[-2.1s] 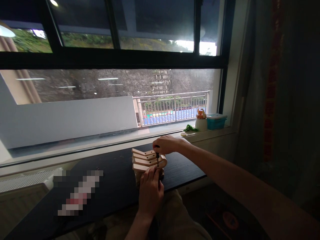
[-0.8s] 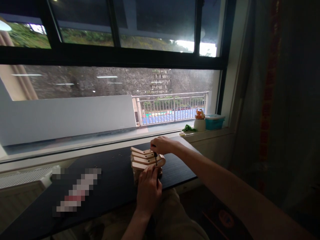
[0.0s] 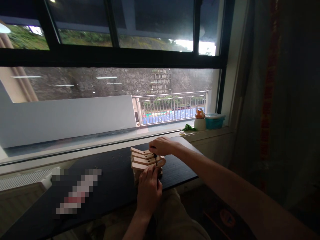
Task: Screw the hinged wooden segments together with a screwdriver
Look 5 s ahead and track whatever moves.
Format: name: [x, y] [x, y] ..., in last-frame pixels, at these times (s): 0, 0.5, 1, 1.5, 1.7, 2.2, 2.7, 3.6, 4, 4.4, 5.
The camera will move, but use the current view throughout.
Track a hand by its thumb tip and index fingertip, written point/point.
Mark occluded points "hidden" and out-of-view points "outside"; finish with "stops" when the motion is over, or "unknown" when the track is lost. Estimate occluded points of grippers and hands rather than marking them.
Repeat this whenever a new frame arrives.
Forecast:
right hand: [150, 149]/[151, 150] [153, 149]/[154, 150] [153, 147]/[155, 149] [155, 149]/[153, 151] [155, 149]/[154, 150] [153, 148]/[156, 148] [156, 149]/[154, 149] [150, 148]/[155, 147] [151, 148]/[152, 145] [152, 147]/[154, 146] [150, 146]/[156, 145]

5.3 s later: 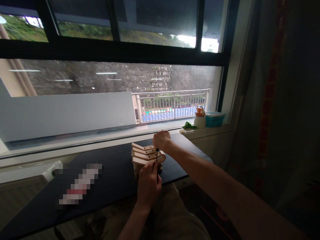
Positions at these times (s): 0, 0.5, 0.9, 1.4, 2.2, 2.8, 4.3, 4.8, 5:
right hand: [152, 143]/[153, 138] [150, 144]/[152, 145] [151, 143]/[154, 144] [155, 144]/[156, 145] [153, 144]/[156, 145] [152, 146]/[153, 147] [154, 147]/[155, 147] [155, 144]/[157, 145] [156, 143]/[159, 145]

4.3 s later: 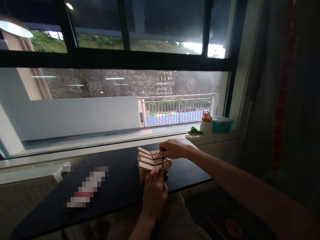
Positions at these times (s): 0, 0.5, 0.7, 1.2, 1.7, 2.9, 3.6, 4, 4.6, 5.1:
small black screwdriver: [163, 157] [164, 157] [164, 156] [163, 157] [166, 155] [160, 175] hidden hidden [153, 180] [154, 178]
right hand: [161, 152]/[162, 152] [162, 149]/[164, 151] [163, 148]/[165, 150] [163, 157]/[162, 157] [168, 158]/[167, 158] [164, 177]/[163, 180] [156, 182]/[155, 179] [156, 181]/[157, 181] [155, 183]/[152, 180] [155, 183]/[150, 180]

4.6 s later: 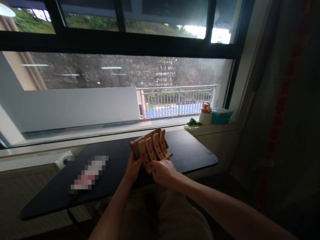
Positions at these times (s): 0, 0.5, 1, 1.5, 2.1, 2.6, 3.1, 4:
right hand: [153, 169]/[150, 167] [153, 169]/[149, 167] [152, 164]/[150, 165] [161, 172]/[156, 169] [157, 168]/[155, 169] [155, 170]/[149, 168] [154, 165]/[153, 166] [153, 165]/[151, 166]

